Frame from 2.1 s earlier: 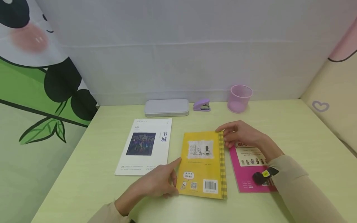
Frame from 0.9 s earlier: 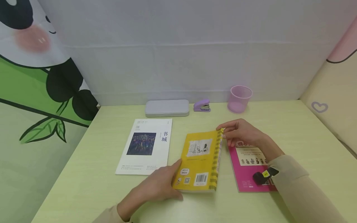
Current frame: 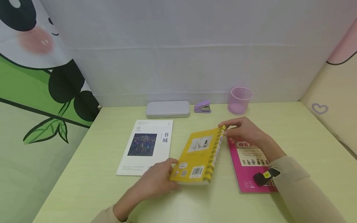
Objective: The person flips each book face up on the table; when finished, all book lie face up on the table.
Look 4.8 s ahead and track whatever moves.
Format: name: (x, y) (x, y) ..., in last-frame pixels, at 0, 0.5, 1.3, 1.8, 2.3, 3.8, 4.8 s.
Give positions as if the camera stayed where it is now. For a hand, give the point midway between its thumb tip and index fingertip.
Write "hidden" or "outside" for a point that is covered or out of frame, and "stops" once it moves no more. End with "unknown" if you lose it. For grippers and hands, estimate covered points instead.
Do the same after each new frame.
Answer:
yellow cartoon book: (198, 155) (198, 152) (198, 139) (195, 139) (194, 138) (188, 143) (187, 148)
left hand: (176, 175) (172, 175) (168, 163) (166, 158) (160, 143) (155, 148) (154, 155)
right hand: (216, 130) (217, 127) (218, 119) (218, 119) (217, 120) (209, 127) (206, 131)

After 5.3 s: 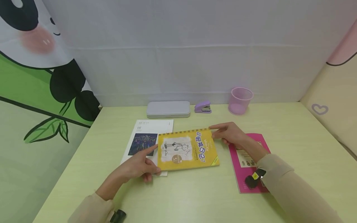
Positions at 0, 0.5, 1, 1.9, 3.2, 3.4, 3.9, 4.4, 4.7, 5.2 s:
left hand: (155, 156) (155, 157) (151, 149) (154, 138) (156, 139) (156, 140) (156, 143) (155, 146) (154, 147) (154, 151)
right hand: (206, 132) (205, 134) (205, 134) (216, 145) (212, 159) (212, 158) (214, 152) (215, 150) (215, 148) (213, 143)

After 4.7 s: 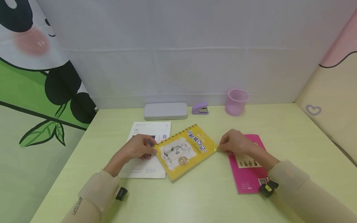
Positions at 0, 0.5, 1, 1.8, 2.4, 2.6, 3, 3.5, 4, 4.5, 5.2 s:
yellow cartoon book: (185, 151) (186, 150) (188, 148) (190, 147) (190, 146) (191, 146) (192, 145) stops
left hand: (152, 149) (152, 153) (156, 157) (166, 155) (167, 155) (167, 155) (169, 155) stops
right hand: (213, 149) (211, 144) (208, 138) (205, 137) stops

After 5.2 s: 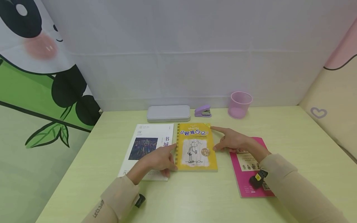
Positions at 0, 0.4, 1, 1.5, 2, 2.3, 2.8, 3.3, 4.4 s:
left hand: (173, 156) (173, 155) (173, 155) (173, 155) (173, 156) (175, 151) (191, 155) (217, 166) (235, 176)
right hand: (206, 138) (206, 137) (206, 138) (207, 137) (207, 137) (209, 133) (228, 130) (249, 133) (254, 140)

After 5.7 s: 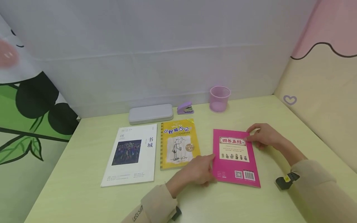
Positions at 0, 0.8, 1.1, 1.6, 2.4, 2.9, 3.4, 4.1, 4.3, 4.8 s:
right hand: (240, 136) (242, 136) (242, 134) (246, 131) (247, 130) (247, 130) (248, 131) (251, 131) stops

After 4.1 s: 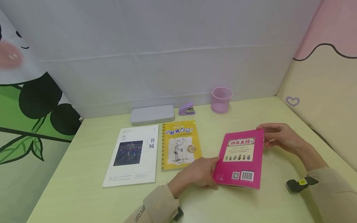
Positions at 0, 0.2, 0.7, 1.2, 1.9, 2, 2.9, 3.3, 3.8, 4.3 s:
pink illustrated book: (240, 157) (239, 157) (238, 154) (238, 151) (238, 145) (238, 145) (228, 138) (225, 139) (221, 138) (216, 139)
left hand: (215, 172) (215, 172) (215, 172) (214, 172) (210, 169) (209, 170) (196, 143) (193, 143) (188, 142) (183, 142)
right hand: (253, 132) (253, 132) (252, 130) (252, 128) (256, 123) (256, 122) (249, 118) (245, 120) (240, 121) (235, 124)

